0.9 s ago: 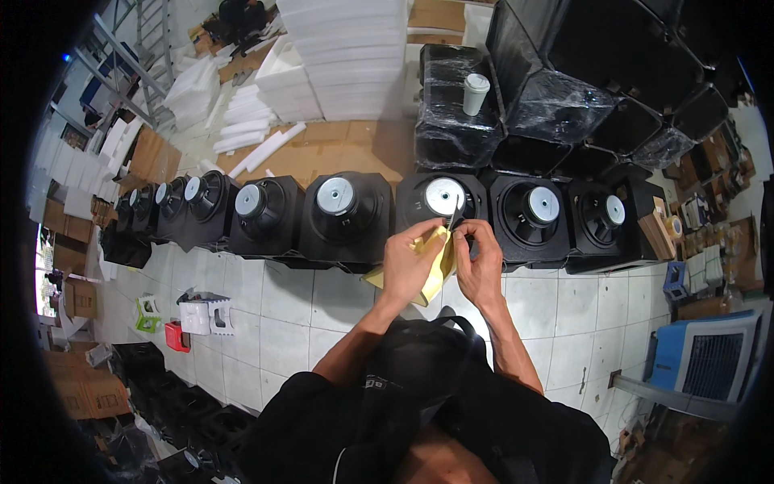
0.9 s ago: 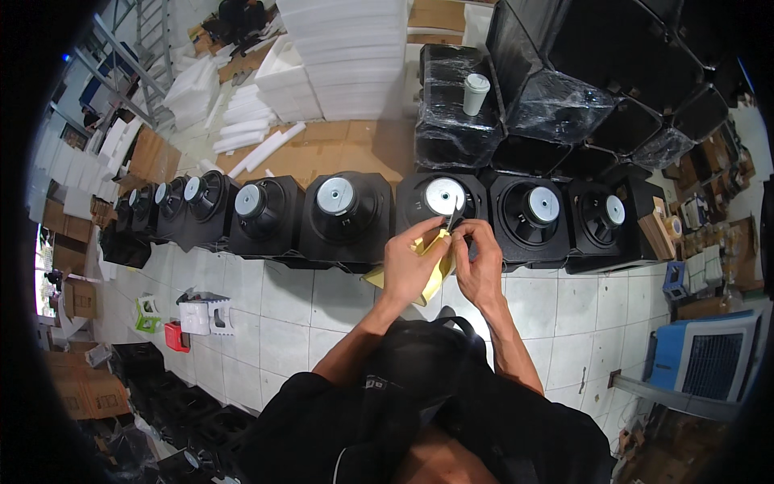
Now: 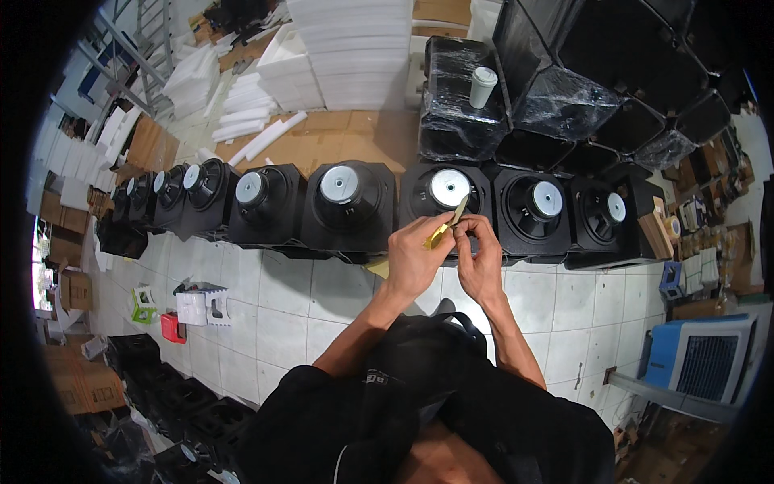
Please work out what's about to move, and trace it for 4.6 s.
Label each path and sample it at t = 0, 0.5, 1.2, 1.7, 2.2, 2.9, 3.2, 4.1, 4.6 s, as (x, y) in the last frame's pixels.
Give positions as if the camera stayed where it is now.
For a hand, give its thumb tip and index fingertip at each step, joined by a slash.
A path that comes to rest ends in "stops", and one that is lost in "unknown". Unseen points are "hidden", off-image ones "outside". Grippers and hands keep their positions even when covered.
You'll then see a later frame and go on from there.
black foam sheet with yellow backing: (433, 240) (431, 252) (383, 236) (339, 257) (377, 319) (408, 290) (343, 282) (445, 313) (411, 274)
long black foam strip: hidden hidden (486, 244) (541, 263) (594, 325) (596, 310) (596, 338) (680, 363) (616, 257)
left hand: (448, 231)/(448, 213) (430, 224)/(428, 211) (339, 201)/(343, 197) (237, 225)/(238, 224) (207, 279)/(204, 284) (408, 286)/(408, 266) (336, 288)/(325, 279) (530, 342)/(529, 326) (621, 266)/(619, 235)
right hand: (459, 232)/(459, 229) (463, 240)/(463, 239) (538, 257)/(531, 251) (631, 272)/(626, 266) (730, 301)/(727, 302) (750, 326)/(749, 320) (749, 327)/(748, 320) unknown

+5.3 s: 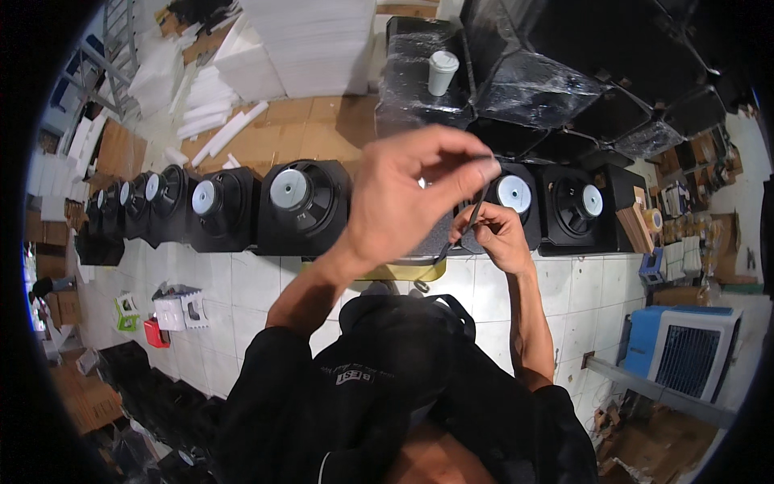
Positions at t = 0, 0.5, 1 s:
long black foam strip: (473, 218) (373, 150) (417, 141)
left hand: (480, 174)/(478, 155) (264, 111)/(268, 108) (345, 194)/(346, 193)
right hand: (473, 235)/(459, 227) (504, 212)/(504, 210) (520, 71)/(520, 71)

